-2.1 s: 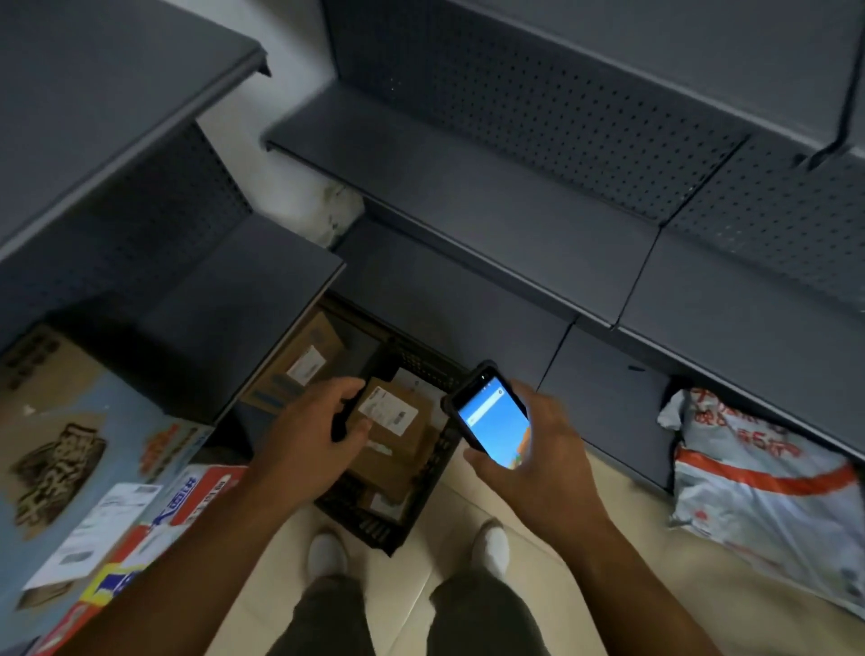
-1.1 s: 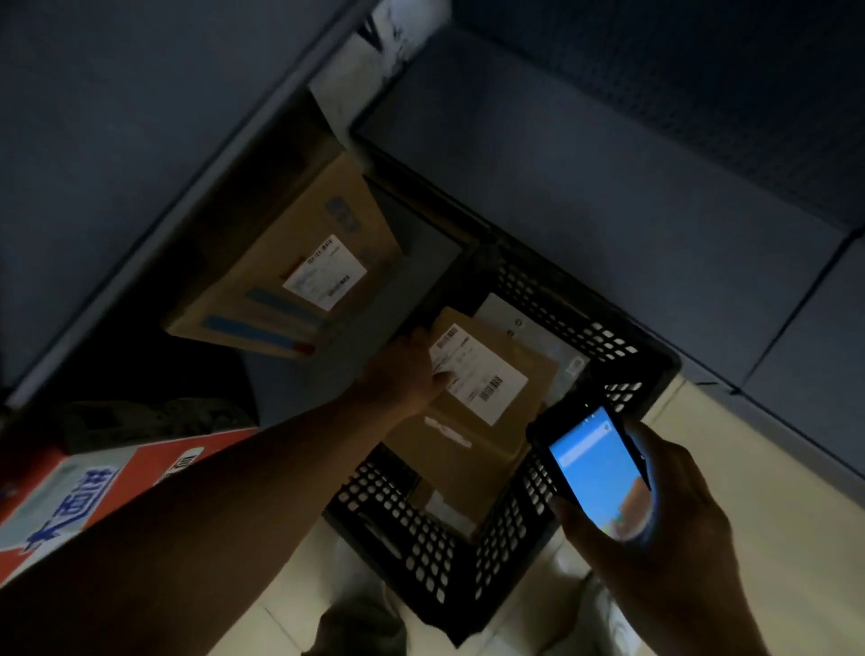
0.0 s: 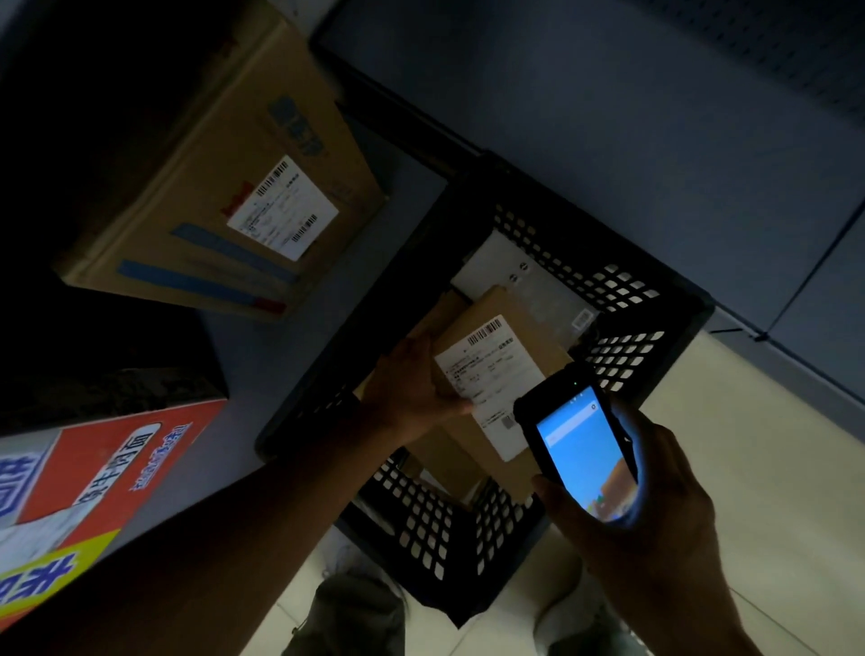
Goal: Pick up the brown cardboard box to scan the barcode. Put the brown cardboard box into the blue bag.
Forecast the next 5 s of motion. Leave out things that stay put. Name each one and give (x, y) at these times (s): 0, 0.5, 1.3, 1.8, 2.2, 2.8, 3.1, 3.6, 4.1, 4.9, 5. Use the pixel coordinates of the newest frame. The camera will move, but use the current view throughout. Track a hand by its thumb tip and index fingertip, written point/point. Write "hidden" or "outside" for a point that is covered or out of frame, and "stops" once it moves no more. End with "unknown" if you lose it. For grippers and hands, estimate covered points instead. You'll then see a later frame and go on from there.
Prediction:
handheld barcode scanner: (582, 450) (592, 450) (613, 469) (599, 477) (731, 484) hidden hidden hidden hidden hidden hidden
brown cardboard box with white label: (497, 385) (508, 381) (529, 366) (536, 357) (499, 309) hidden hidden hidden hidden hidden hidden
left hand: (474, 408)/(439, 341) (467, 392)/(459, 337) (480, 395)/(468, 320) (493, 401)/(481, 321) (410, 363)/(402, 230) unknown
right hand: (532, 501)/(597, 404) (540, 499)/(610, 403) (560, 520)/(630, 421) (547, 530)/(625, 428) (633, 581)/(767, 380) unknown

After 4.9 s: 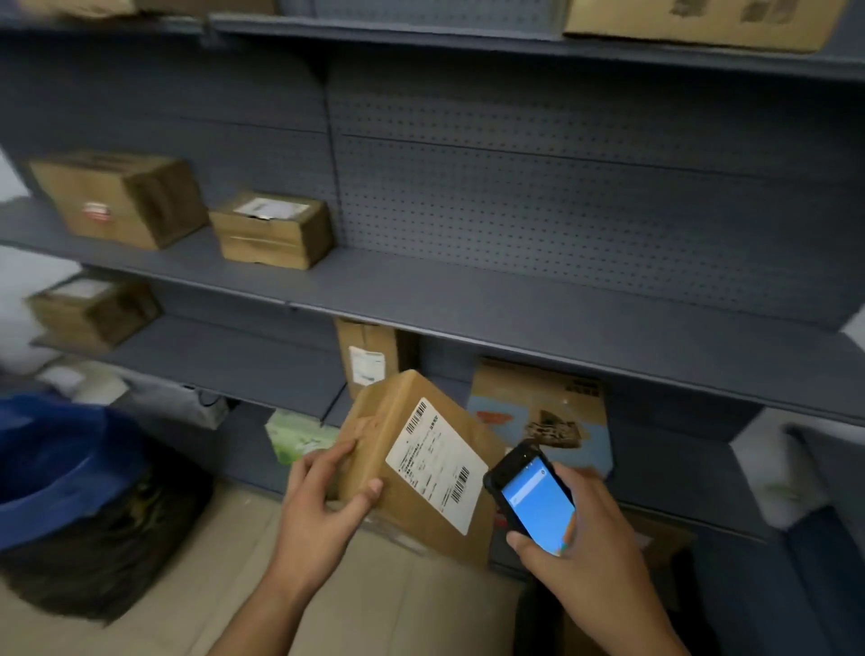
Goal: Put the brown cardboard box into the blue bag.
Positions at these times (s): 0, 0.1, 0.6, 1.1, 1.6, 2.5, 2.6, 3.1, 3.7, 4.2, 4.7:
handheld barcode scanner: (535, 502) (473, 500) (217, 490) (131, 416) (26, 384) outside outside outside (14, 373) (44, 399) outside
brown cardboard box with white label: (422, 464) (385, 468) (234, 477) (139, 485) (5, 520) outside outside outside (61, 483) (69, 492) (69, 492)
left hand: (375, 487)/(358, 443) (319, 488)/(301, 448) (48, 527)/(41, 489) outside outside outside outside outside outside outside outside
right hand: (502, 541)/(549, 461) (435, 543)/(489, 455) (180, 535)/(241, 432) (108, 456)/(145, 383) (10, 416)/(32, 355) outside outside outside outside/(29, 361) (21, 413)/(59, 388) outside

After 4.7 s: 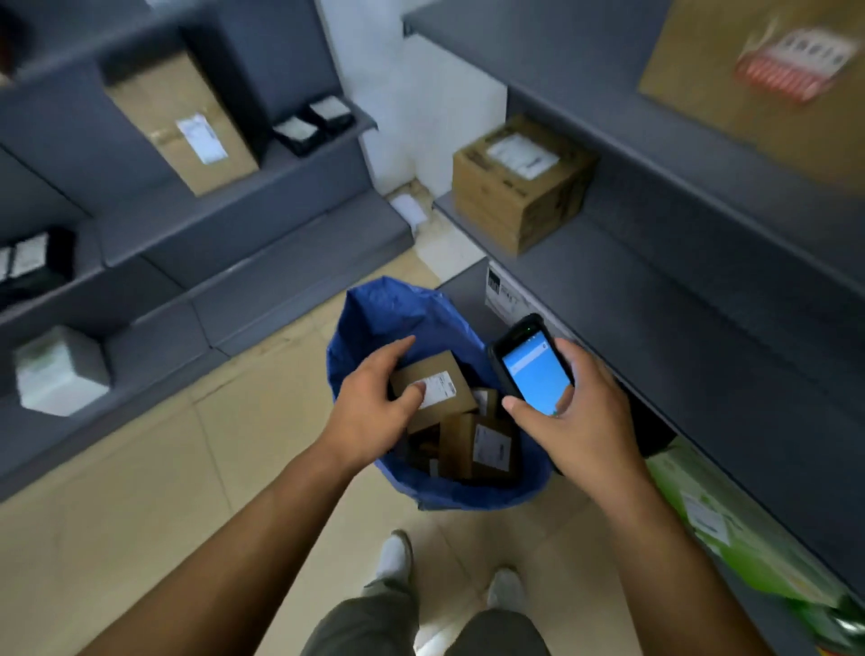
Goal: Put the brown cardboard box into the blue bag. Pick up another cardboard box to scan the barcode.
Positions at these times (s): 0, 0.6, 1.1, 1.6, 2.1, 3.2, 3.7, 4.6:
handheld barcode scanner: (534, 368) (610, 418) outside hidden hidden hidden hidden hidden
left hand: (414, 381)/(406, 337) (424, 343)/(428, 282) (419, 416)/(431, 335) outside unknown
right hand: (508, 403)/(552, 338) (554, 465)/(650, 375) outside/(704, 624) unknown

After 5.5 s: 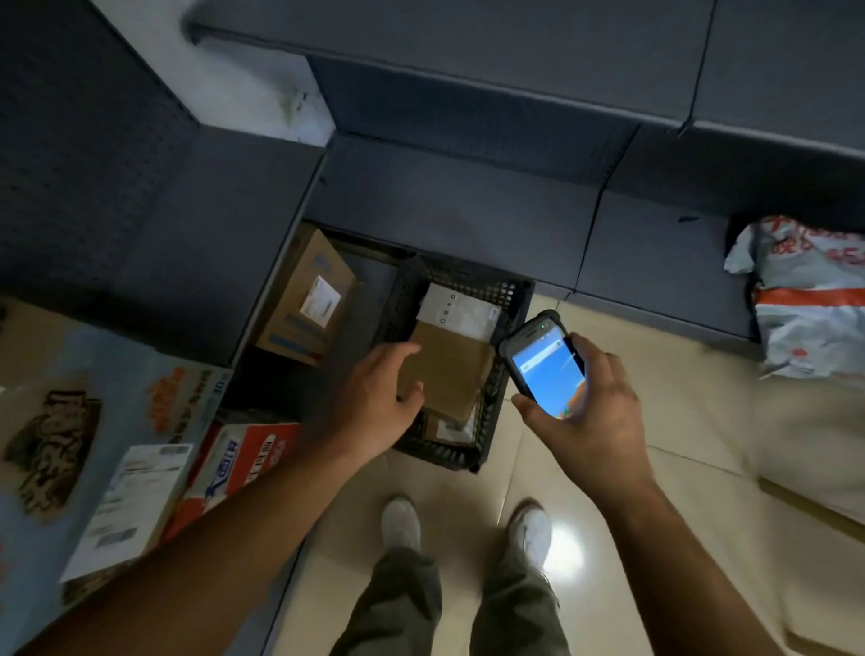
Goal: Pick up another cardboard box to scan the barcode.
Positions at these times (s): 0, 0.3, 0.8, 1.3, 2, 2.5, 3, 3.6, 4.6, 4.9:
handheld barcode scanner: (546, 367) (516, 371) (511, 387) (514, 398) (509, 395) (506, 393) (503, 394) (507, 380) (543, 391) (597, 400)
flat brown cardboard box: (445, 371) (445, 371) (437, 369) (432, 365) (435, 366) (434, 365) (432, 361) (432, 355) (376, 234) (271, 109)
left hand: (419, 380)/(415, 342) (441, 394)/(438, 365) (469, 427)/(472, 391) (461, 416)/(474, 375) (458, 428)/(469, 391) (448, 412)/(473, 397) (445, 393)/(469, 392) (442, 374)/(467, 346) (300, 263)/(155, 124) unknown
right hand: (516, 403)/(567, 337) (499, 400)/(534, 350) (496, 408)/(524, 372) (497, 419)/(527, 382) (493, 418)/(520, 381) (491, 413)/(516, 379) (486, 417)/(512, 380) (489, 402)/(516, 364) (509, 464)/(568, 344) (513, 548)/(638, 276)

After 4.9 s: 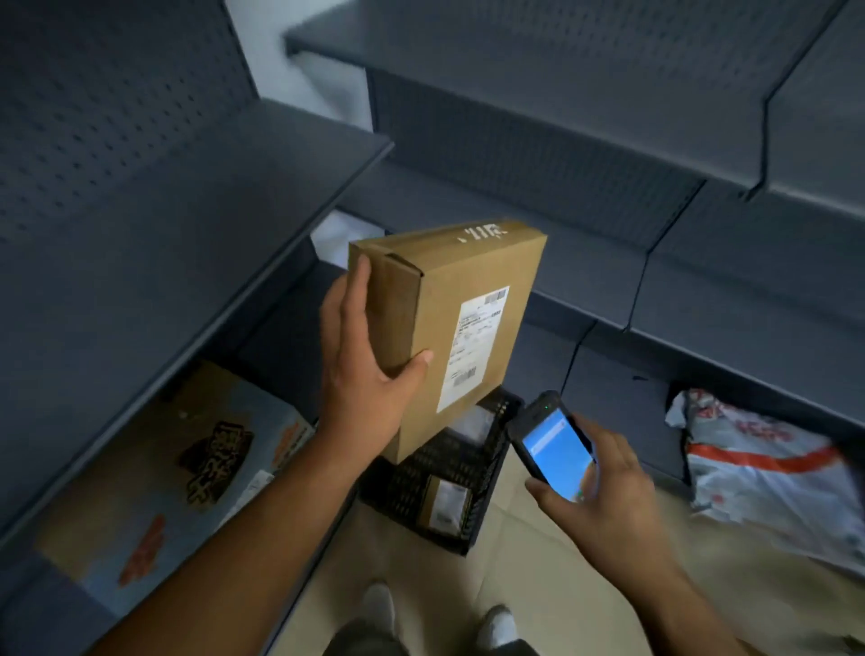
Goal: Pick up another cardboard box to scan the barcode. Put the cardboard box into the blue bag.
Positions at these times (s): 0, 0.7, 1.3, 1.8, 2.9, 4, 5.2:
handheld barcode scanner: (556, 450) (583, 415) (531, 439) (492, 445) outside hidden hidden
flat brown cardboard box: (449, 331) (387, 160) (365, 171) (341, 252) outside hidden hidden
left hand: (429, 355)/(360, 260) (282, 175)/outside (217, 198)/outside (219, 276)/outside unknown
right hand: (530, 487)/(569, 418) (529, 476)/(617, 334) (487, 491)/(561, 368) (435, 505)/(516, 373) outside unknown

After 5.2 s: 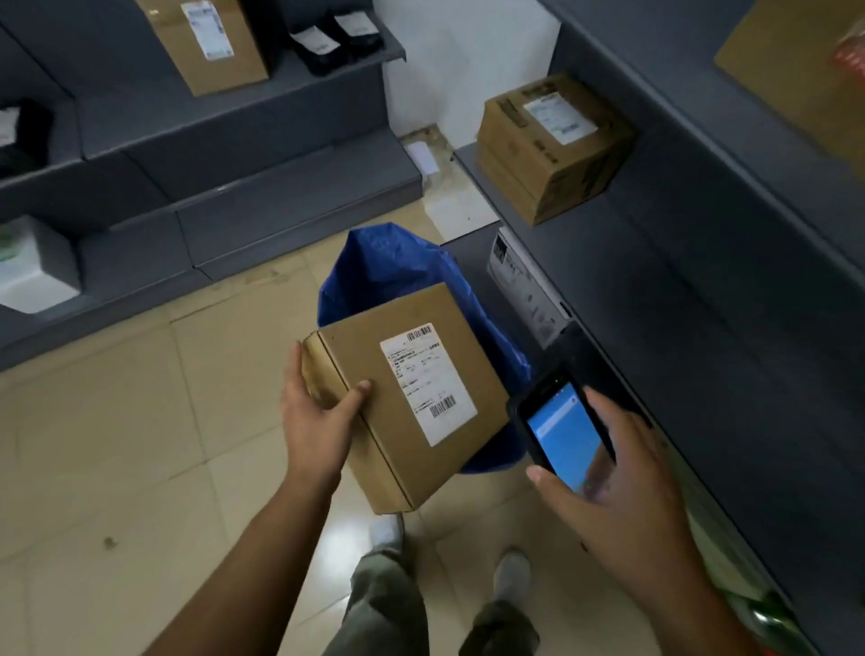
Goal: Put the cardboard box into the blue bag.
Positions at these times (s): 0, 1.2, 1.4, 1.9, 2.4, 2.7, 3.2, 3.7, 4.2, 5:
handheld barcode scanner: (566, 433) (523, 370) (571, 371) (765, 461) outside outside hidden hidden hidden hidden
flat brown cardboard box: (409, 395) (459, 354) (459, 354) (459, 354) (459, 354) (459, 354) (459, 354) hidden hidden hidden
left hand: (368, 382)/(301, 337) (410, 368)/(393, 325) (442, 379)/(428, 320) (542, 436)/(505, 325) (583, 473)/(590, 300) outside/(757, 497) unknown
right hand: (528, 476)/(581, 387) (496, 400)/(533, 339) (543, 412)/(584, 336) (723, 524)/(778, 390) outside outside unknown

